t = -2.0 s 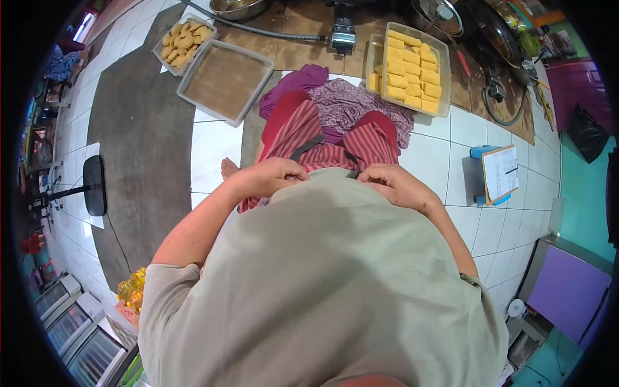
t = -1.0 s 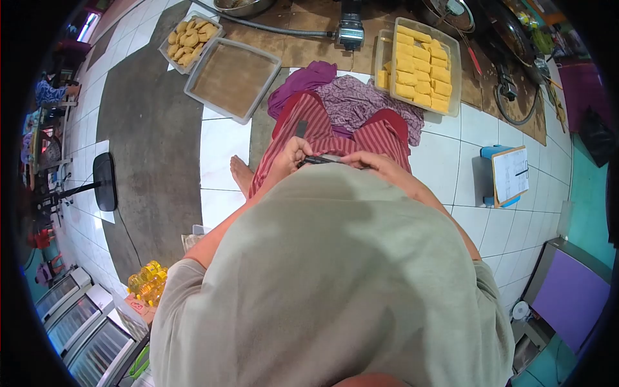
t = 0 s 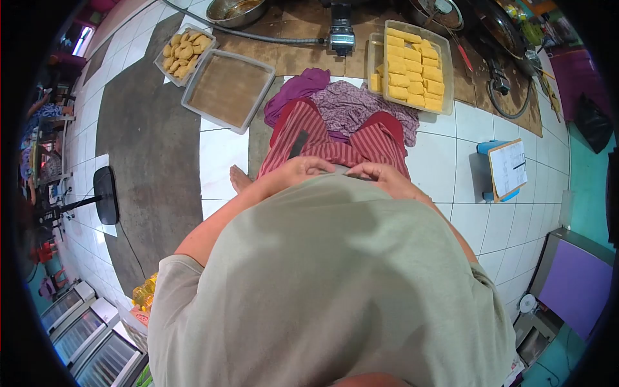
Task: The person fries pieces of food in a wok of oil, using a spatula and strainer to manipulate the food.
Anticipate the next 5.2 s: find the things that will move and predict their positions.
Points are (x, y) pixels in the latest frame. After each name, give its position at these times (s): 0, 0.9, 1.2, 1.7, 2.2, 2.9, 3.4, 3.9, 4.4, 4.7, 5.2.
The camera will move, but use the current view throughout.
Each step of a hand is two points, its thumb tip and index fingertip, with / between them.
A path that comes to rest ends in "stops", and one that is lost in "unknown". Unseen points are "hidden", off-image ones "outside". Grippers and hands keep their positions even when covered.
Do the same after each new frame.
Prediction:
left hand: (328, 177)/(332, 176) (292, 175)/(290, 191) (320, 174)/(321, 179) (332, 173)/(327, 165) (329, 169)/(331, 168) (332, 172)/(333, 174) (345, 178)/(345, 176) (349, 179)/(344, 179) (300, 190)/(305, 183) (298, 191)/(294, 182) (262, 220)/(269, 210)
right hand: (358, 188)/(349, 176) (375, 187)/(373, 166) (370, 175)/(365, 162) (363, 172)/(365, 163) (348, 172)/(341, 167) (369, 181)/(364, 176) (370, 178)/(367, 174) (363, 185)/(363, 184) (372, 182)/(371, 188) (377, 189)/(374, 187) (383, 194)/(379, 192)

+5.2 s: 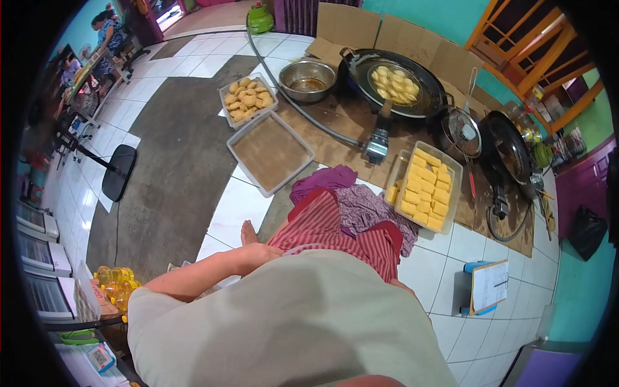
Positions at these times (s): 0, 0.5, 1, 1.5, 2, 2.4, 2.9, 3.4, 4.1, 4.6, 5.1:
metal spatula with wooden handle: (458, 142) (458, 142) (458, 142) (458, 142) (458, 142) (457, 141) (457, 142) (473, 132) (409, 105) (405, 104) (401, 104)
left hand: (272, 272)/(280, 267) (287, 271)/(297, 254) (256, 233)/(271, 215) (337, 107)/(342, 99) (366, 87)/(364, 92) (372, 102)/(376, 110) (380, 99)/(393, 110) (388, 101)/(391, 106) stops
right hand: (375, 283)/(372, 281) (396, 305)/(392, 298) (423, 282)/(425, 270) (466, 181)/(463, 169) (451, 149)/(452, 148) (443, 154)/(444, 153) (443, 145)/(450, 144) (473, 137)/(470, 140) (426, 123)/(424, 113) (423, 109)/(425, 105) (421, 107)/(420, 109)

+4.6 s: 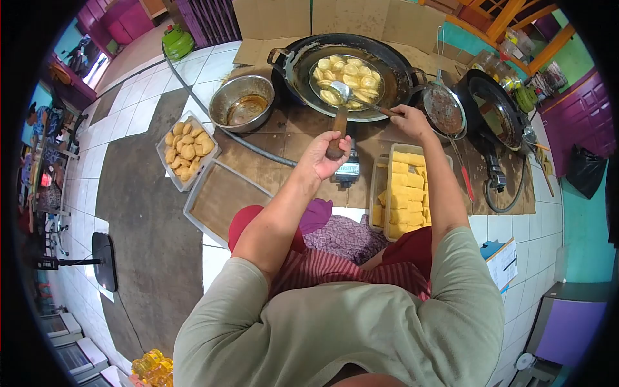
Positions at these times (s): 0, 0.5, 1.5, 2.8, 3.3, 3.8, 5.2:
metal spatula with wooden handle: (368, 104) (362, 106) (367, 88) (372, 75) (364, 74) (379, 80) (414, 111)
right hand: (395, 119)/(395, 111) (391, 117)/(390, 118) (390, 120)/(388, 107) (400, 95)/(392, 85) (389, 93)/(382, 83) (401, 113)/(404, 101) (438, 153)/(438, 139)

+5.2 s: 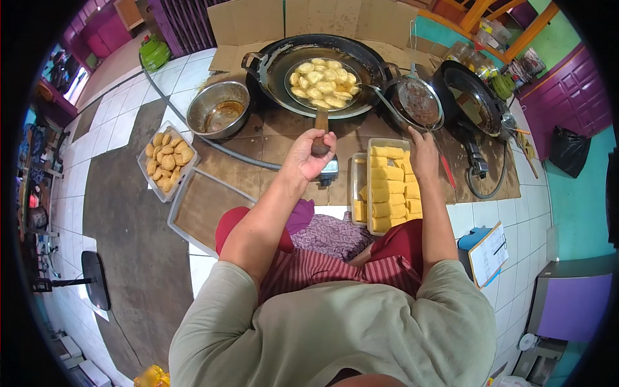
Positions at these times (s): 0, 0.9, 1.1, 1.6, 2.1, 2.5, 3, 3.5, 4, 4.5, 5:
metal spatula with wooden handle: (389, 104) (343, 104) (348, 100) (366, 107) (376, 110) (385, 113) (388, 110) (370, 98) (365, 102) (357, 104) (355, 108)
left hand: (324, 131)/(329, 134) (324, 132)/(327, 134) (325, 131)/(328, 134) (273, 98)/(282, 95) outside/(443, 380) outside outside (304, 121)/(299, 121) (323, 136)/(328, 137) stops
right hand: (415, 142)/(413, 128) (367, 142)/(370, 130) (372, 135)/(376, 123) (387, 148)/(391, 139) (390, 148)/(393, 139) (397, 150)/(401, 142) (399, 150)/(404, 140) (391, 124)/(392, 114) (383, 118)/(385, 113) (382, 119)/(381, 118) (384, 119)/(380, 119)

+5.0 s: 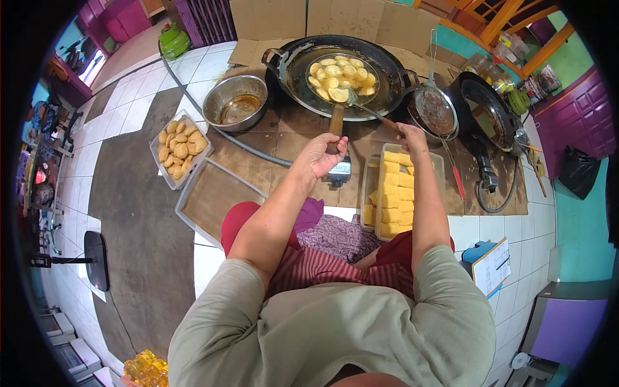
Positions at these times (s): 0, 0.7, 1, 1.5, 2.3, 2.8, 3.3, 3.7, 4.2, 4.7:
metal spatula with wooden handle: (372, 112) (363, 69) (363, 64) (363, 78) (372, 87) (373, 94) (375, 84) (392, 91) (372, 75) (372, 77)
right hand: (401, 125)/(397, 125) (374, 78)/(374, 80) (373, 82)/(375, 74) (388, 103)/(387, 93) (394, 105)/(394, 98) (394, 105)/(394, 104) (400, 100)/(398, 105) (418, 114)/(413, 120) (388, 94)/(388, 87) (393, 97)/(392, 90)

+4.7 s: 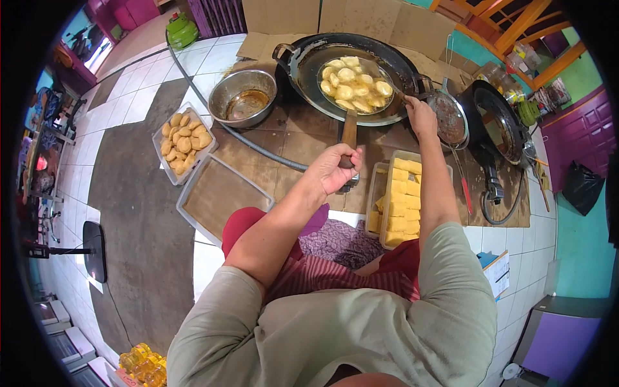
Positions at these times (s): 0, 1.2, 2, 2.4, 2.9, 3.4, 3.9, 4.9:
metal spatula with wooden handle: (389, 82) (398, 102) (386, 92) (384, 97) (376, 80) (357, 84) (378, 89) (383, 112)
right hand: (409, 106)/(409, 97) (429, 128)/(426, 132) (402, 107)/(404, 102) (404, 109)/(403, 109) (394, 91)/(395, 89) (376, 115)/(376, 104) (397, 126)/(398, 115) (414, 156)/(414, 144)

